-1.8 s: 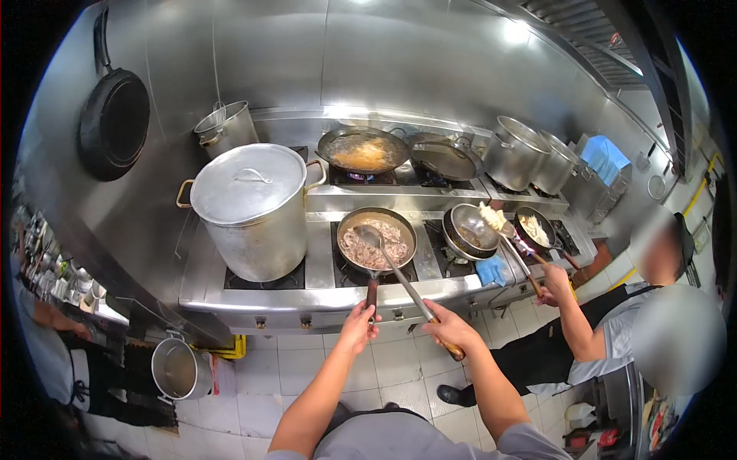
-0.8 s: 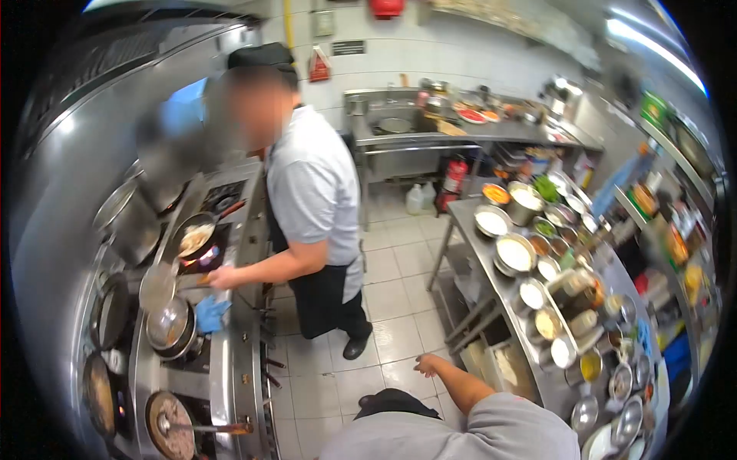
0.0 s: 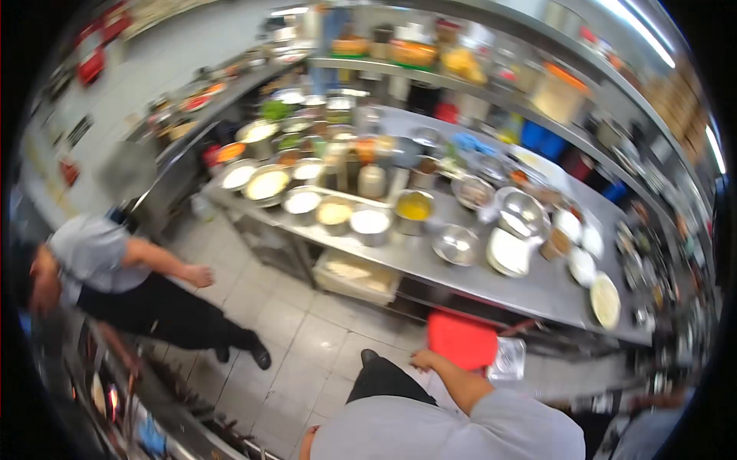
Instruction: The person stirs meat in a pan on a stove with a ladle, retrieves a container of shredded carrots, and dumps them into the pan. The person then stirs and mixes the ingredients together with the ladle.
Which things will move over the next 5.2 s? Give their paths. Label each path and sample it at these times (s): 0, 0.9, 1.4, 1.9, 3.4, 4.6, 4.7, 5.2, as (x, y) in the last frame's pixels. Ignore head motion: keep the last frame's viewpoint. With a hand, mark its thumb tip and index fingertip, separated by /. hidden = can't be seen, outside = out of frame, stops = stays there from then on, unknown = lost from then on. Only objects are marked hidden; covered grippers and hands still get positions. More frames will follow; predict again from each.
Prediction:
left hand: (323, 427)/(320, 422) (325, 378)/(323, 378) (302, 386)/(303, 388) (284, 369)/(284, 374) (280, 398)/(282, 396) (183, 232)/(185, 236) (182, 235)/(185, 240) (176, 183)/(180, 190)
right hand: (408, 362)/(409, 357) (410, 323)/(408, 319) (382, 341)/(383, 335) (393, 357)/(398, 350) (256, 291)/(256, 290) (194, 151)/(193, 157) (187, 148)/(186, 151) (197, 133)/(196, 137)

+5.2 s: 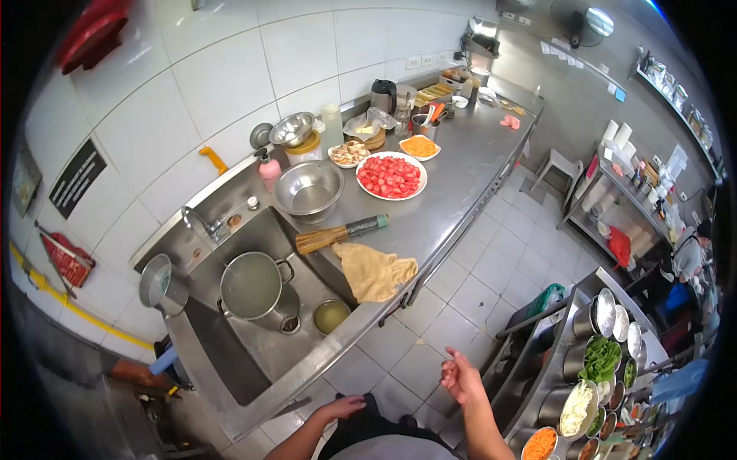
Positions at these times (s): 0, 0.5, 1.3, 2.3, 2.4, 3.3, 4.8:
white square bowl: (419, 147) (419, 147) (422, 145) (375, 337) (387, 390) outside hidden
shredded carrots: (419, 146) (419, 146) (422, 145) (375, 337) (387, 390) outside hidden
left hand: (366, 403)/(364, 398) (372, 346)/(380, 342) (393, 285)/(384, 281) (389, 378)/(369, 357) (403, 418)/(383, 407) outside outside
right hand: (457, 351)/(446, 350) (480, 214)/(469, 213) (436, 149)/(433, 150) (381, 310)/(354, 321) (382, 360)/(358, 376) outside outside

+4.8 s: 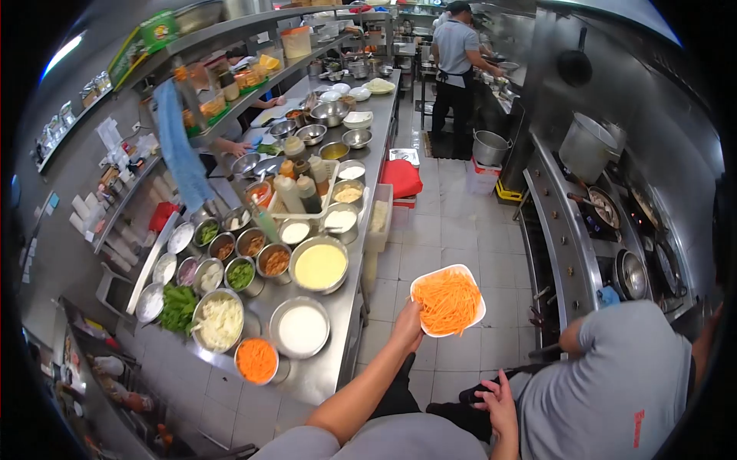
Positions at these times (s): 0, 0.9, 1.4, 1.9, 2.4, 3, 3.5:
long metal ladle with wooden handle: (590, 207) (590, 207) (590, 207) (590, 207) (590, 207) (590, 207) (606, 210)
white square bowl: (448, 300) (504, 236) (543, 166) (593, 159) (606, 185) stops
shredded carrots: (447, 301) (497, 241) (534, 176) (591, 170) (592, 200) stops
left hand: (421, 300)/(431, 294) (493, 224)/(497, 232) (535, 160)/(537, 164) (593, 152)/(595, 157) (604, 181)/(604, 180) (606, 176)/(612, 172) (611, 178)/(615, 179)
right hand: (483, 392)/(501, 369) (492, 228)/(503, 209) (534, 165)/(541, 154) (588, 157)/(595, 151) (597, 185)/(605, 181) (581, 206)/(589, 213) (592, 217)/(600, 223)

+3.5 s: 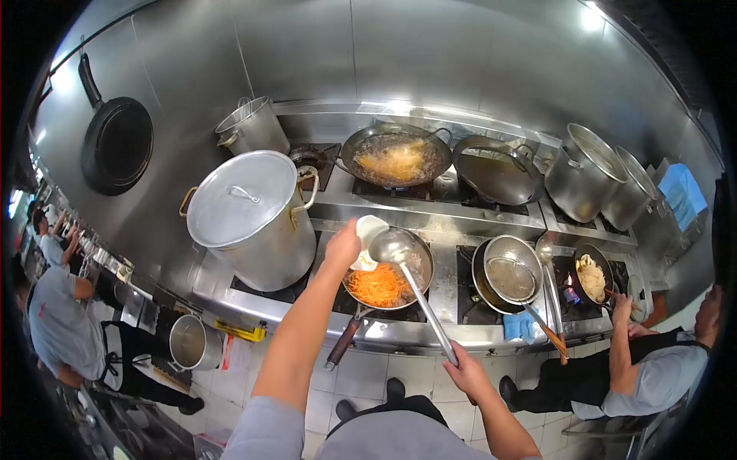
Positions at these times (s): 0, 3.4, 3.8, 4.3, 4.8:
long metal ladle with wooden handle: (424, 305) (393, 322) (417, 314) (424, 342) (416, 339)
left hand: (352, 234)/(354, 218) outside (317, 383)/(316, 369) (375, 335)/(380, 340) (364, 340)/(366, 344)
right hand: (443, 361)/(451, 340) (407, 372)/(425, 338) (455, 346)/(442, 319) (432, 382)/(436, 362) (421, 386)/(432, 358)

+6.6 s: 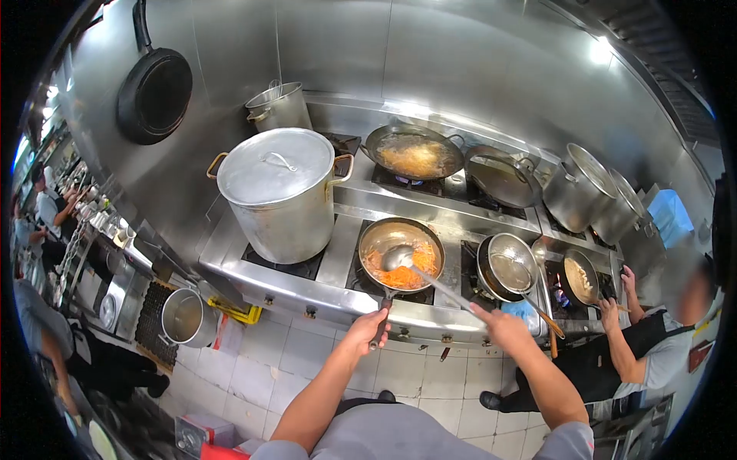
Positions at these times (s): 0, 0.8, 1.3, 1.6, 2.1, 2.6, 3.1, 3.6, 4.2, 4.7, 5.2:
long metal ladle with wooden handle: (449, 294) (442, 320) (441, 318) (439, 329) (448, 321) (455, 290) (446, 286) (450, 287) (432, 316) (446, 307) (453, 299)
shredded carrots: (402, 271) (396, 260) (396, 263) (391, 260) (401, 255) (411, 224) (403, 257) (404, 263) (394, 258) (399, 250) (394, 250)
left hand: (385, 308)/(388, 315) (389, 308)/(390, 313) (390, 326)/(388, 325) (386, 329)/(384, 328) (396, 320)/(394, 321) (403, 321)/(402, 313) (395, 307)/(396, 311) (394, 308)/(394, 314) (392, 306)/(393, 310) stops
right hand: (487, 329)/(474, 304) (466, 361)/(466, 331) (475, 357)/(470, 328) (483, 365)/(475, 337) (480, 357)/(474, 330) (478, 331)/(476, 304) (452, 311)/(457, 290) (472, 328)/(471, 303) (452, 357)/(456, 328) (461, 343)/(463, 315) (475, 342)/(477, 312)

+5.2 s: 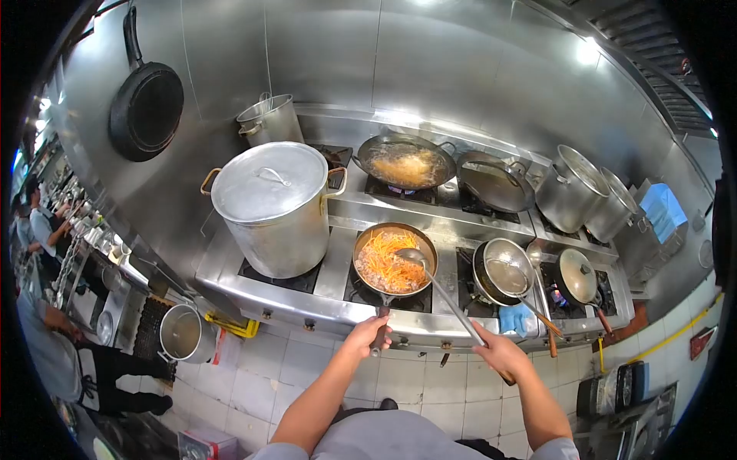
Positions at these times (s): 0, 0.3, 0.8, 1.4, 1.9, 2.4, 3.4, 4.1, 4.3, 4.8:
long metal ladle with wooden handle: (451, 307) (441, 315) (444, 301) (450, 294) (451, 298) (442, 319) (422, 303) (422, 320) (444, 312) (415, 300)
shredded carrots: (390, 261) (397, 258) (399, 238) (404, 232) (398, 266) (399, 273) (390, 267) (393, 256) (390, 261) (398, 268)
left hand: (386, 314)/(387, 318) (394, 324)/(392, 327) (392, 336)/(391, 333) (398, 327)/(397, 328) (397, 320)/(397, 322) (392, 317)/(392, 322) (389, 315)/(392, 318) (387, 315)/(390, 320) (385, 315)/(390, 319) (380, 313)/(385, 316)
right hand: (475, 348)/(476, 319) (468, 351)/(466, 324) (468, 335)/(464, 308) (472, 329)/(469, 302) (465, 334)/(467, 308) (472, 358)/(469, 330) (433, 337)/(440, 314) (444, 355)/(447, 328) (467, 351)/(468, 323) (446, 334)/(439, 307)

